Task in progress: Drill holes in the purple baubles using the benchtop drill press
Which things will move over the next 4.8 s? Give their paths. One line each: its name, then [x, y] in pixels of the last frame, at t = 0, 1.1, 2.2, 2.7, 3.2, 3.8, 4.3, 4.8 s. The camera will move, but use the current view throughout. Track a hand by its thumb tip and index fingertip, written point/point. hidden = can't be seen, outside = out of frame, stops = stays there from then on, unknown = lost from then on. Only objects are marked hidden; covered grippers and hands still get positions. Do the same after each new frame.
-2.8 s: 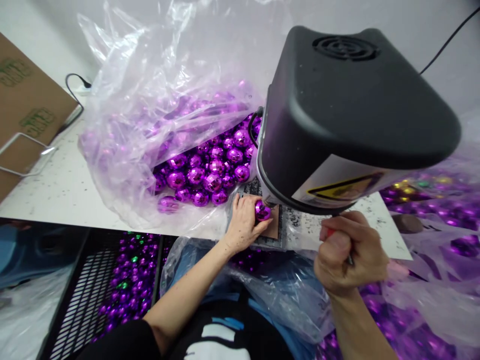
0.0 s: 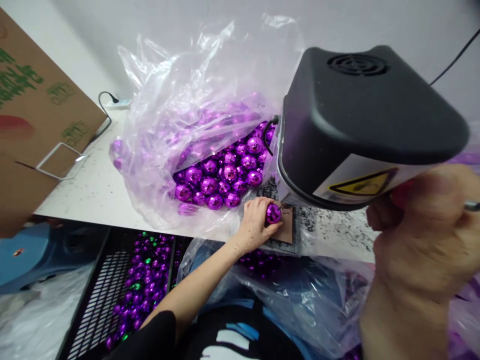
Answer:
drill press lever with red hub: [424, 196] [373, 242] hidden hidden hidden [432, 173] [421, 197] [411, 220]
purple faceted bauble: [273, 213] [276, 215] [266, 237] hidden hidden hidden hidden hidden
purple faceted bauble: hidden hidden hidden [226, 193] [249, 203] [263, 212] [274, 213] [276, 214]
left hand: [280, 223]/[276, 204] [284, 223]/[279, 207] [275, 244]/[270, 223] [237, 204]/[240, 191] [240, 195]/[251, 199] [269, 215]/[263, 200] [281, 220]/[274, 202] [284, 224]/[277, 206]
right hand: [436, 171]/[383, 185] [358, 227]/[345, 224] unknown

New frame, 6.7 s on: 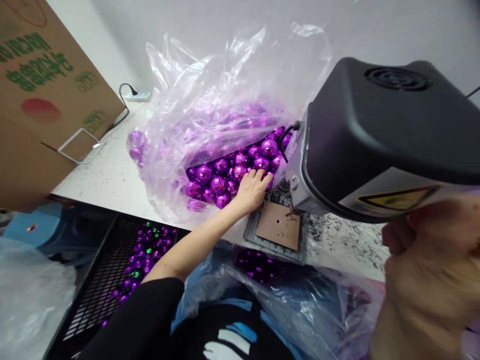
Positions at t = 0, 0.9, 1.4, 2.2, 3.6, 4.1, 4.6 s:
drill press lever with red hub: [435, 217] [479, 183] outside [393, 257] [442, 225] hidden hidden
purple faceted bauble: [263, 179] [270, 219] [282, 218] [282, 218] [283, 220] [258, 258] hidden
left hand: [265, 186]/[271, 176] [278, 226]/[277, 208] [288, 225]/[285, 208] [289, 226]/[285, 212] [290, 227]/[286, 212] [267, 230]/[261, 201] [251, 177]/[251, 163]
right hand: [457, 205]/[400, 205] [475, 152]/[405, 186] outside/[403, 169] [382, 237]/[360, 238] [440, 220]/[387, 210] unknown

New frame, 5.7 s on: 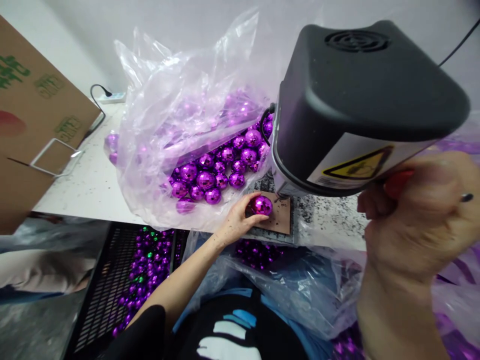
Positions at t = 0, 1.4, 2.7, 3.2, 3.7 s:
drill press lever with red hub: [416, 188] [368, 230] hidden hidden [410, 164]
purple faceted bauble: [261, 207] [273, 206] [267, 211] [250, 259] hidden
purple faceted bauble: [236, 181] [236, 181] [236, 181] [236, 181] [249, 187]
left hand: [268, 216]/[263, 195] [281, 210]/[273, 199] [276, 218]/[267, 202] [256, 234]/[254, 210] [252, 194]/[253, 175]
right hand: [437, 161]/[378, 177] [355, 219]/[344, 206] unknown

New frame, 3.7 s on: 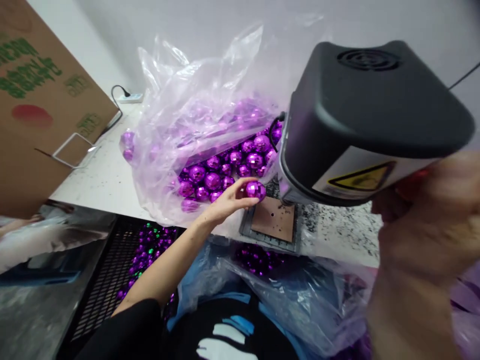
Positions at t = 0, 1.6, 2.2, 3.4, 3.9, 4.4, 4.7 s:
drill press lever with red hub: [420, 180] hidden [373, 244] hidden hidden hidden [432, 180]
purple faceted bauble: [254, 191] [279, 213] [278, 212] [257, 253] hidden hidden hidden
purple faceted bauble: hidden hidden hidden hidden [199, 176] [236, 199] [255, 207]
left hand: [257, 199]/[259, 180] [282, 220]/[281, 206] [283, 220]/[281, 208] [266, 262]/[266, 238] [219, 179]/[214, 175] [228, 189]/[240, 196] [263, 212]/[258, 194]

